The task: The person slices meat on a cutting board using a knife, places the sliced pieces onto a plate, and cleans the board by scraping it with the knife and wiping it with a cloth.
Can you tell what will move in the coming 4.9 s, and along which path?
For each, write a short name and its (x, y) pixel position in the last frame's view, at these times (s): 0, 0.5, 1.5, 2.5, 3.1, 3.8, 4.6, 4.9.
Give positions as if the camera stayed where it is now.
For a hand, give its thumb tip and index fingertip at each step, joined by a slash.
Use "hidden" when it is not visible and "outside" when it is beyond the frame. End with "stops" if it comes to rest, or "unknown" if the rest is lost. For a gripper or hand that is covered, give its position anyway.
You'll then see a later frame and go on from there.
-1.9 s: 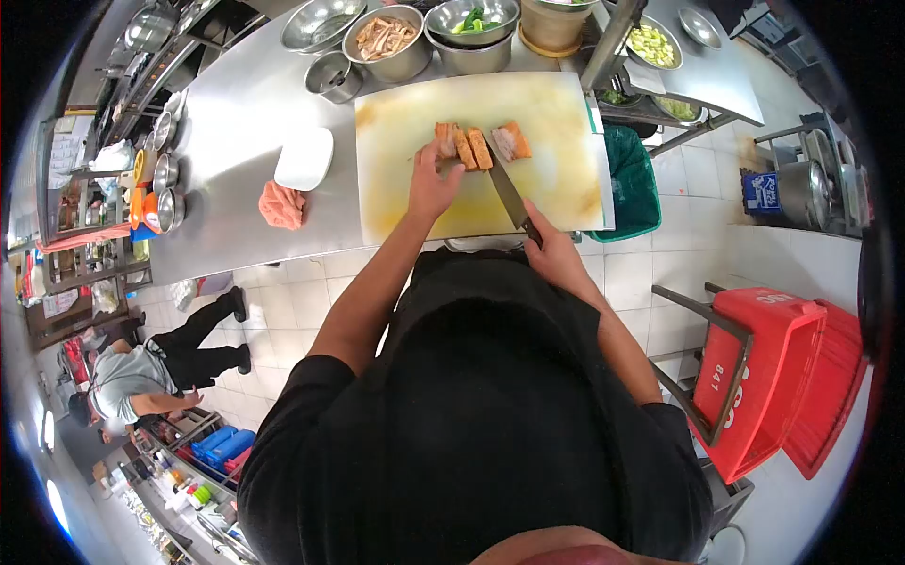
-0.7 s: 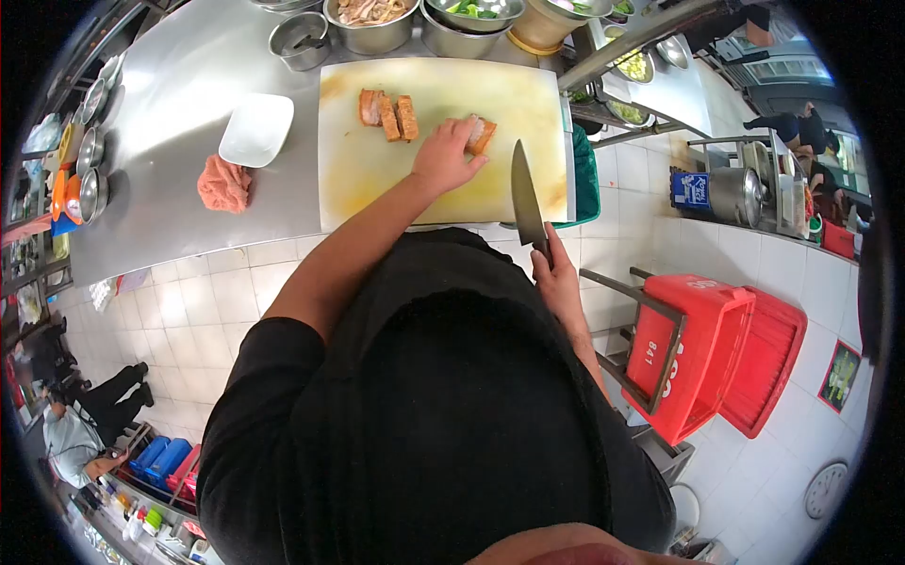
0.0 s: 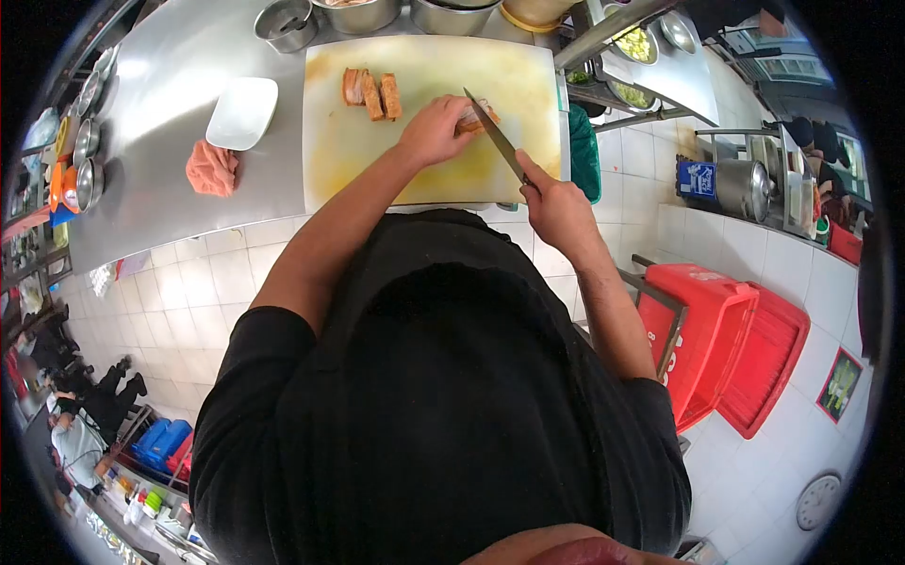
chef's knife with dark handle: (503, 145) (498, 142) (507, 137) (488, 145) (480, 145) (471, 126) (471, 137) (487, 154)
roast pork belly piece: (475, 116) (481, 115) (481, 116) (476, 118) (475, 117) (495, 103) stops
roast pork belly piece: (390, 96) (390, 96) (390, 96) (390, 96) (390, 96) (390, 96) (406, 97) (410, 93)
left hand: (470, 135)/(469, 105) (473, 131)/(466, 110) (477, 133)/(476, 102) (462, 142)/(457, 117) (459, 136)/(456, 125) (432, 141)/(428, 115) (407, 123)/(392, 99) (419, 115)/(402, 89)
right hand: (528, 191)/(520, 152) (522, 181)/(513, 146) (528, 191)/(523, 145) (512, 194)/(504, 149) (508, 189)/(493, 147) (490, 180)/(491, 134) (492, 186)/(492, 142) (502, 198)/(507, 158)

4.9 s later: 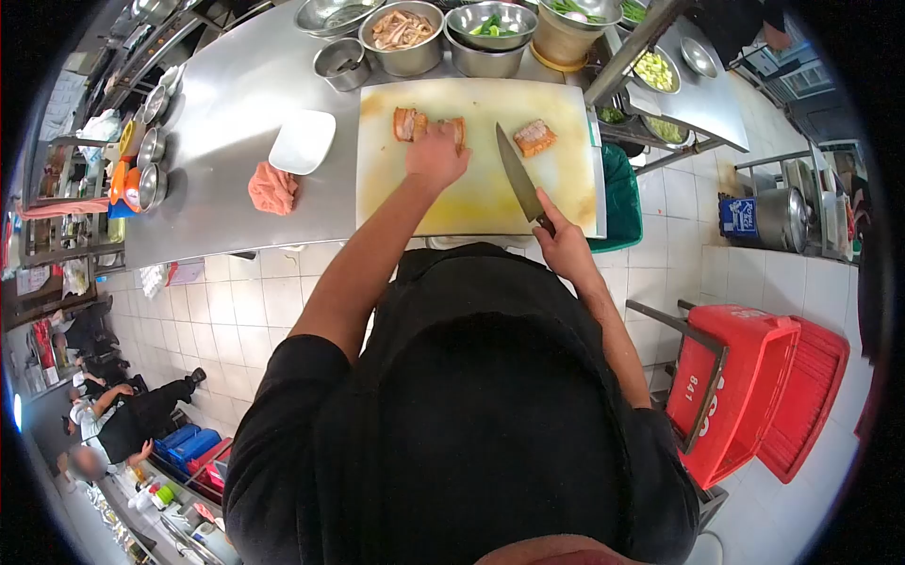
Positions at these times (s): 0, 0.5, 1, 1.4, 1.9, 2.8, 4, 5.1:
chef's knife with dark handle: (522, 185) (537, 177) (516, 176) (498, 180) (493, 170) (505, 167) (485, 172) (533, 178)
roast pork belly piece: (454, 131) (455, 128) (490, 164) (493, 164) stops
left hand: (463, 152)/(447, 127) (461, 150)/(454, 127) (480, 184)/(480, 153) (482, 181)/(481, 159) (485, 178)/(484, 159) (491, 175)/(491, 149) (477, 179)/(473, 159) (479, 180)/(480, 150)
right hand: (537, 228)/(540, 189) (552, 220)/(555, 183) (534, 224)/(535, 187) (519, 224)/(514, 187) (512, 205)/(506, 170) (528, 207)/(519, 170) (510, 221)/(503, 180) (551, 231)/(549, 189)

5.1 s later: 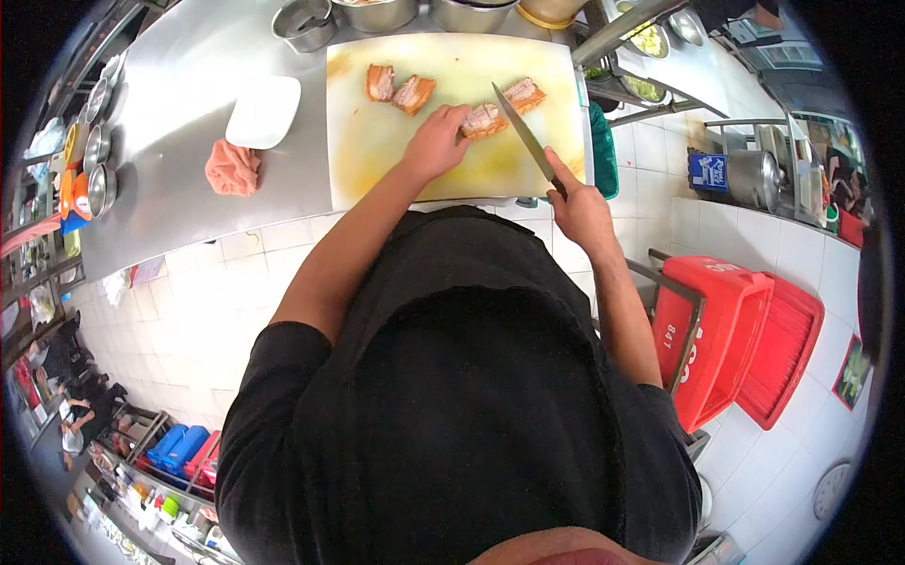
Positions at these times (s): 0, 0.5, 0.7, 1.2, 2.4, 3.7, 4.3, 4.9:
chef's knife with dark handle: (530, 141) (523, 136) (482, 130) (449, 159) (395, 146) (394, 121) (393, 126) (377, 105)
roast pork belly piece: (413, 95) (413, 95) (410, 92) (395, 99) (370, 136) (364, 133) (360, 132) (363, 125)
left hand: (467, 142)/(466, 110) (420, 127)/(413, 100) (407, 109)/(398, 88) (401, 114)/(401, 94) (386, 151)/(379, 131) (385, 149)/(373, 123) (388, 144)/(378, 114) (390, 142)/(379, 112)
right hand: (549, 197)/(547, 153) (544, 190)/(546, 143) (507, 185)/(505, 138) (463, 202)/(470, 163) (421, 189)/(412, 144) (420, 161)/(406, 119) (423, 161)/(405, 122) (413, 149)/(395, 113)

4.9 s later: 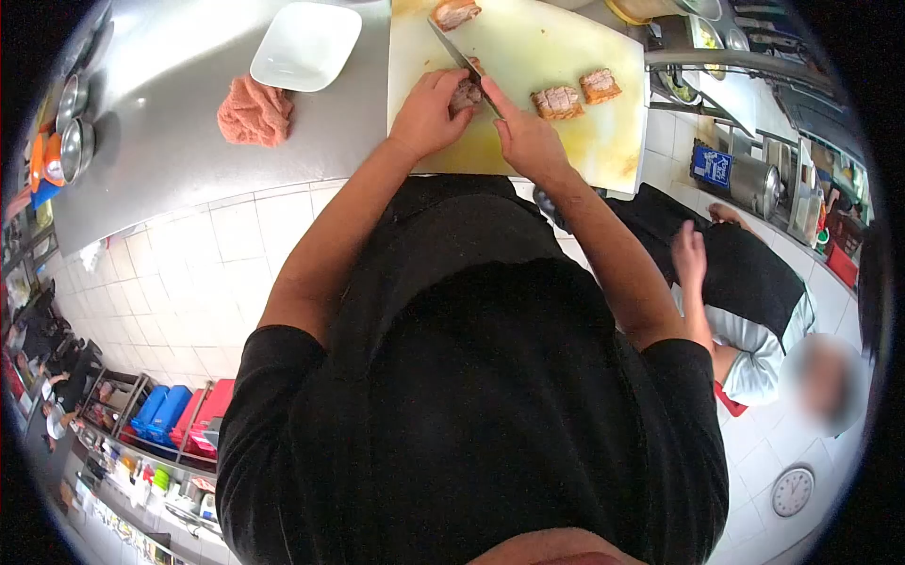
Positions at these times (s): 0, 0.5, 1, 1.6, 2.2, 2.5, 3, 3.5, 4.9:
chef's knife with dark handle: (467, 64) (504, 76) (456, 110) (464, 108) (505, 75) (477, 69) (527, 83) (522, 103) (631, 154)
left hand: (471, 108)/(465, 72) (448, 123)/(435, 87) (450, 120)/(444, 98) (450, 117)/(445, 97) (451, 117)/(447, 92) (449, 120)/(446, 90) (449, 121)/(451, 85) (462, 118)/(466, 81) (454, 115)/(463, 84)
right hand: (498, 122)/(488, 78) (525, 129)/(525, 74) (494, 156)/(481, 108) (498, 144)/(476, 94) (525, 120)/(521, 75) (502, 116)/(495, 72) (536, 126)/(538, 80) (529, 149)/(527, 101) (595, 170)/(615, 157)

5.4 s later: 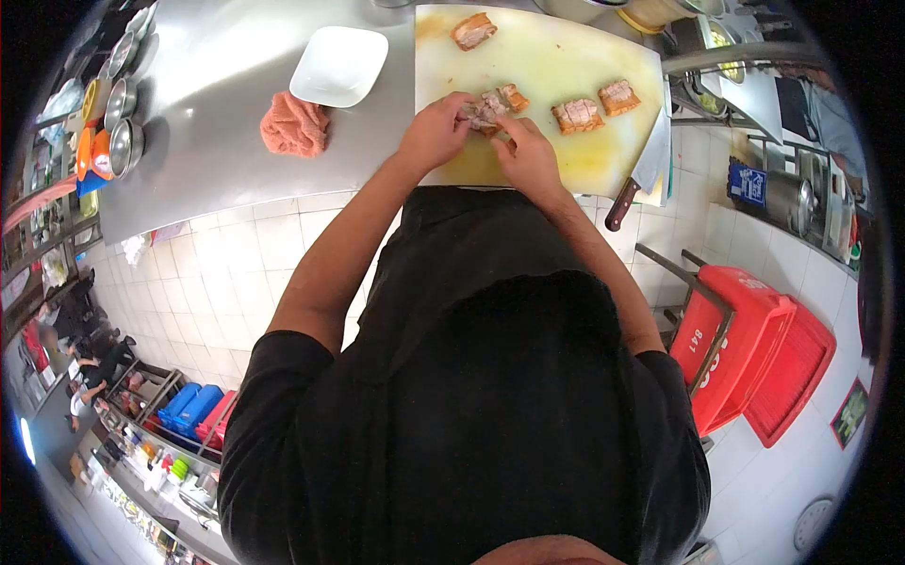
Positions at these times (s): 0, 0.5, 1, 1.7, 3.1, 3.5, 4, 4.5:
roast pork belly piece: (493, 107) (498, 108) (497, 105) (491, 112) (579, 115) (576, 114) stops
left hand: (465, 122)/(471, 100) (474, 115)/(478, 97) (469, 121)/(475, 102) (470, 117)/(462, 91) (566, 103)/(562, 87) (564, 102)/(560, 83) (542, 96)/(534, 72) (474, 47)/(466, 19)
right hand: (495, 142)/(498, 118) (489, 135)/(504, 115) (487, 131)/(502, 118) (512, 126)/(491, 82) (588, 127)/(574, 95) (586, 127)/(575, 96) (632, 133)/(649, 104) (637, 189)/(661, 183)

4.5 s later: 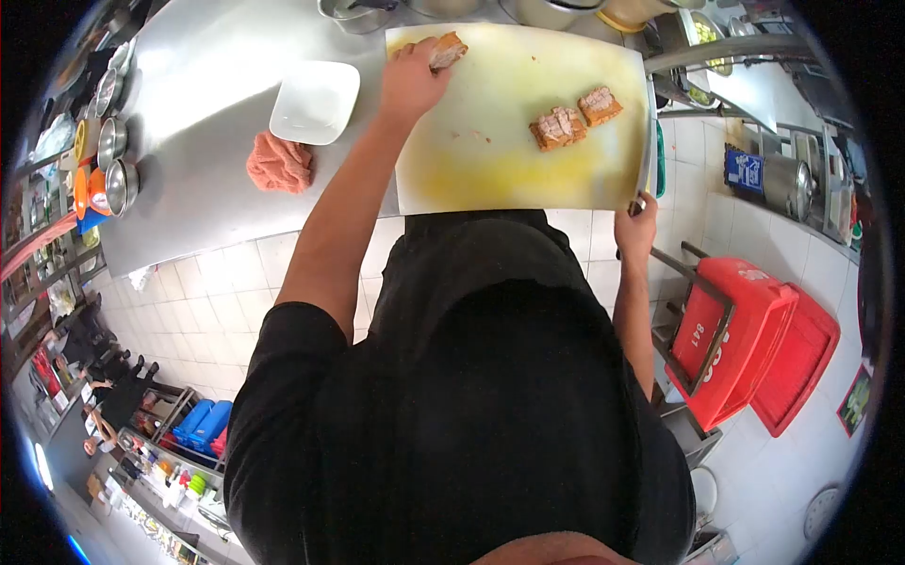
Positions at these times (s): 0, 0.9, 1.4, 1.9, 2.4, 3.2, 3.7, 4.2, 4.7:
chef's knife with dark handle: (646, 169) (507, 138) (433, 131) (421, 125) (407, 118) (442, 117) (421, 115) (419, 106) (403, 138)
roast pork belly piece: (444, 51) (424, 107) (438, 134) (439, 132) (436, 132) (440, 127) (446, 129) (439, 123) (440, 124)
left hand: (444, 70)/(435, 42) (412, 128)/(404, 100) (438, 152)/(428, 123) (435, 152)/(425, 126) (432, 150)/(423, 122) (434, 149)/(420, 117) (446, 141)/(440, 110) (435, 142)/(424, 108) (420, 152)/(411, 134)
right hand: (622, 200)/(647, 190) (539, 166)/(541, 130) (470, 164)/(481, 153) (464, 161)/(471, 150) (457, 150)/(461, 137) (475, 148)/(489, 139) (469, 147)/(474, 129) (458, 128)/(473, 114) (452, 164)/(460, 150)

